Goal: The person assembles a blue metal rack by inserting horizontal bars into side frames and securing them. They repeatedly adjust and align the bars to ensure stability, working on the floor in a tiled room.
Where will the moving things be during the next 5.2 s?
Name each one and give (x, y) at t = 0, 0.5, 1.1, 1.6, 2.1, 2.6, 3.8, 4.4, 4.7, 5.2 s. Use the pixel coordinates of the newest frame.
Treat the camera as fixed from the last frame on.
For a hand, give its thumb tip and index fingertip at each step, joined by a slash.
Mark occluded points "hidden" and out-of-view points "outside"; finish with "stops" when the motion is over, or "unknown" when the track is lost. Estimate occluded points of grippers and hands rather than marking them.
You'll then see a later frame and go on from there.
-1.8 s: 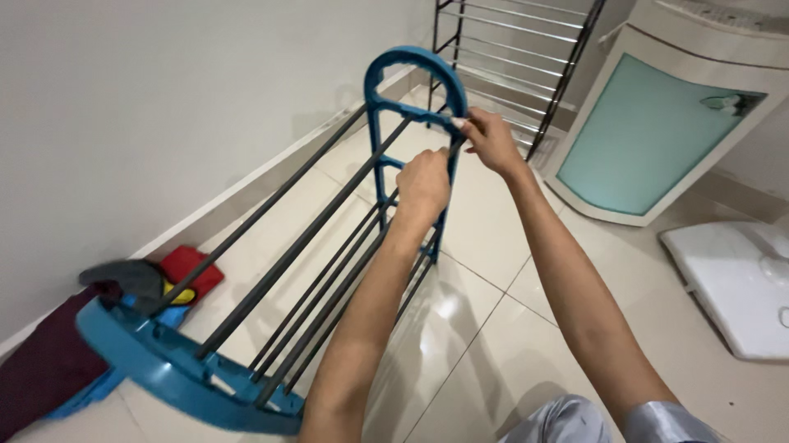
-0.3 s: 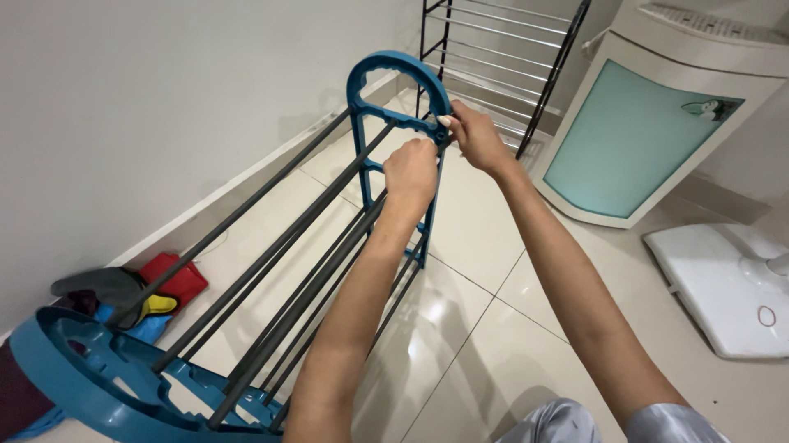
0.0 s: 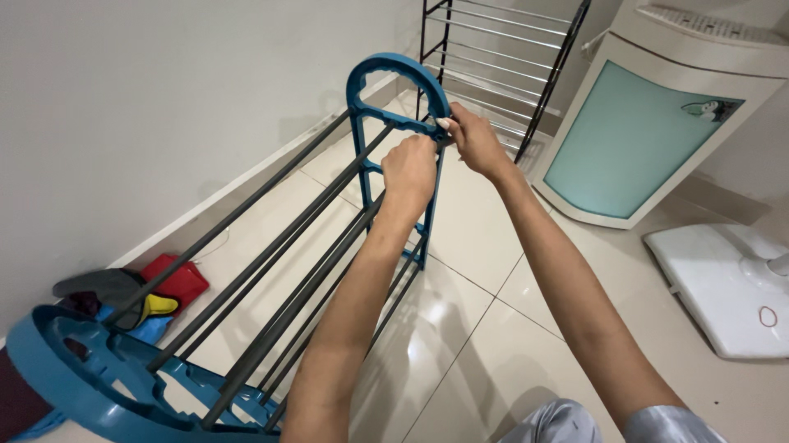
left hand: (428, 152)/(429, 154) (416, 156)/(419, 161) (430, 154)/(429, 150) (421, 161)/(418, 169) (419, 197)/(423, 201) (411, 197)/(415, 212) (413, 202)/(413, 208) (410, 206)/(414, 217) (414, 205)/(416, 213) (418, 210)/(417, 209)
right hand: (445, 118)/(443, 118) (447, 115)/(444, 111) (443, 116)/(442, 114) (445, 130)/(443, 119) (446, 185)/(439, 168) (437, 187)/(435, 178) (437, 185)/(434, 180) (435, 187)/(433, 184) (432, 188)/(431, 182) (423, 201)/(429, 182)

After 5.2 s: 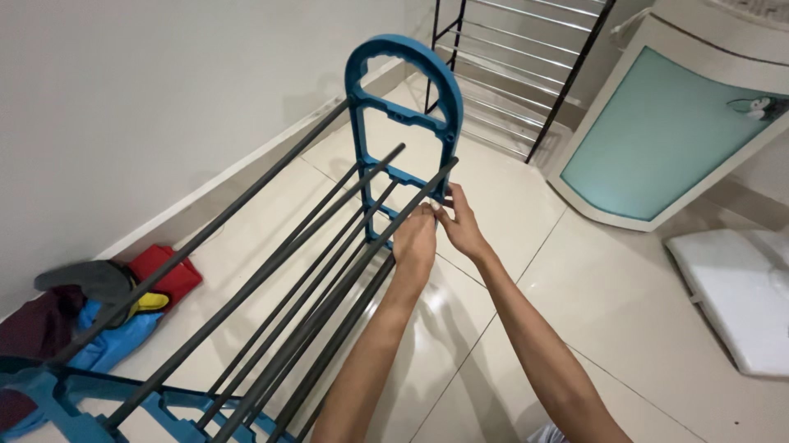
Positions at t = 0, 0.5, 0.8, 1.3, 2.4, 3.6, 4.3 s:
left hand: (427, 215)/(426, 213) (429, 214)/(429, 209) (447, 219)/(450, 208) (445, 188)/(441, 172) (436, 163)/(437, 168) (432, 156)/(432, 165) (428, 164)/(430, 167)
right hand: (433, 205)/(440, 183) (436, 205)/(443, 191) (464, 193)/(449, 183) (447, 125)/(450, 104) (451, 123)/(453, 109) (450, 123)/(451, 106) (453, 121)/(450, 129)

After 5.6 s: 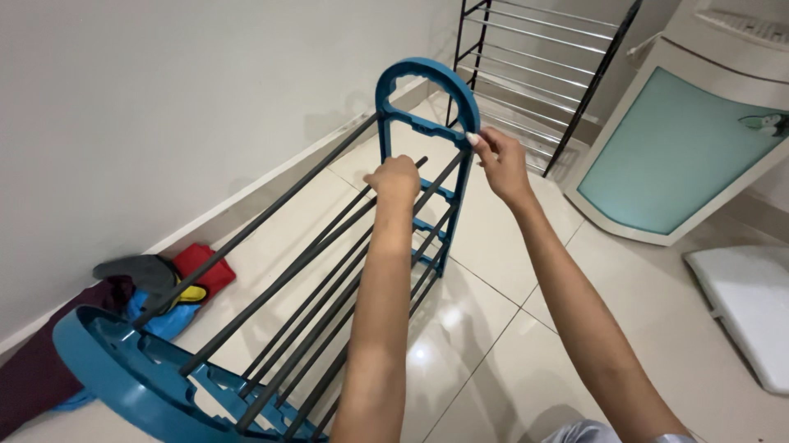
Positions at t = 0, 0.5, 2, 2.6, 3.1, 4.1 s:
left hand: (406, 177)/(405, 172) (414, 154)/(413, 153) (403, 152)/(407, 156) (398, 151)/(402, 154) stops
right hand: (468, 136)/(467, 137) (440, 143)/(438, 117) (446, 146)/(455, 141) stops

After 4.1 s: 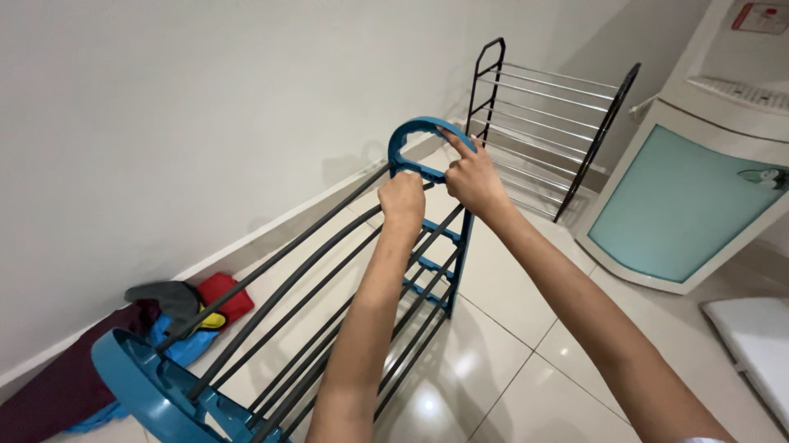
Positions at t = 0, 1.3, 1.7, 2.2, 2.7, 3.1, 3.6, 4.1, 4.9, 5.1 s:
left hand: (410, 185)/(412, 189) (410, 177)/(412, 181) (407, 182)/(411, 187) (407, 183)/(411, 189) (409, 183)/(412, 191) (413, 190)/(414, 191) (421, 191)/(413, 197) (425, 202)/(421, 204) (433, 198)/(423, 201) (433, 198)/(425, 201)
right hand: (453, 183)/(460, 179) (455, 184)/(461, 181) (457, 183)/(463, 178) (455, 183)/(463, 180) (455, 183)/(461, 180) (455, 180)/(462, 179) (454, 191)/(455, 178) (471, 193)/(474, 196) (462, 185)/(466, 187) (449, 194)/(444, 161)

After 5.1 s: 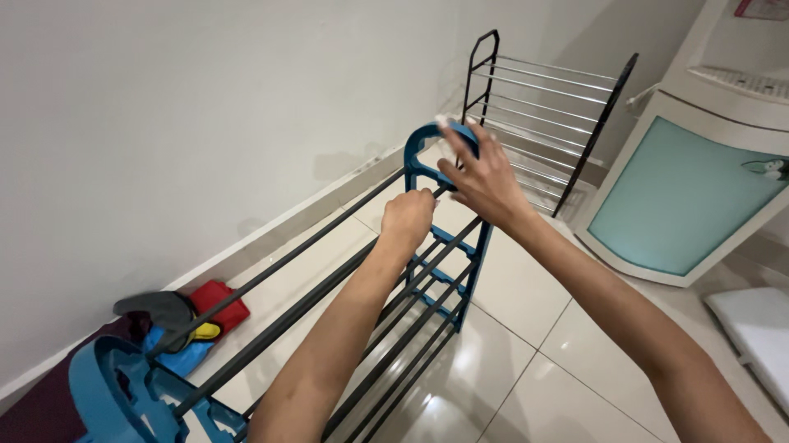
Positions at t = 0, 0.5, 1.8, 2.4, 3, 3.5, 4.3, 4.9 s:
blue shoe rack with dark bars: (335, 310) (331, 311) (328, 305) (337, 302) (396, 290) (395, 298) stops
left hand: (434, 203)/(425, 206) (423, 206)/(423, 205) (459, 216)/(449, 208) (469, 232)/(468, 233) (455, 267)/(440, 258) (377, 246)/(363, 218) (373, 250)/(359, 226) (363, 274)/(366, 258)
right hand: (452, 199)/(445, 164) (469, 139)/(453, 151) (508, 178)/(484, 185) (504, 200)/(486, 197) (590, 223)/(582, 226) (424, 239)/(431, 200) (409, 245)/(403, 224) (433, 264)/(428, 252)

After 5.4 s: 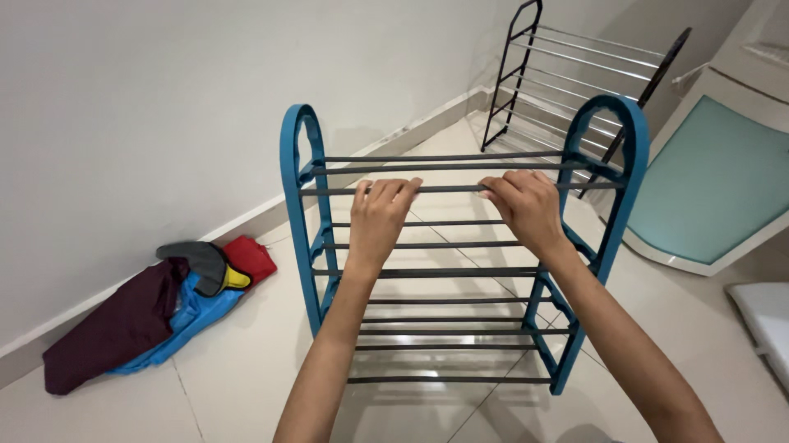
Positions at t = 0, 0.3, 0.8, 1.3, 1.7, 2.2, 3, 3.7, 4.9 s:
blue shoe rack with dark bars: (450, 258) (448, 250) (444, 251) (452, 293) (452, 306) (456, 302) (459, 294) (458, 292) (452, 299)
left hand: (415, 195)/(416, 180) (407, 181)/(408, 165) (417, 165)/(407, 157) (416, 215)/(411, 212) (418, 236)/(411, 232) (359, 239)/(354, 225) (359, 239)/(356, 233) (360, 237)/(358, 230) (379, 237)/(381, 224)
right hand: (480, 192)/(485, 183) (479, 176)/(484, 169) (474, 160)/(480, 154) (464, 208)/(469, 209) (457, 227)/(463, 229) (420, 233)/(421, 229) (375, 232)/(372, 230) (377, 231)/(371, 227) (521, 235)/(522, 212)

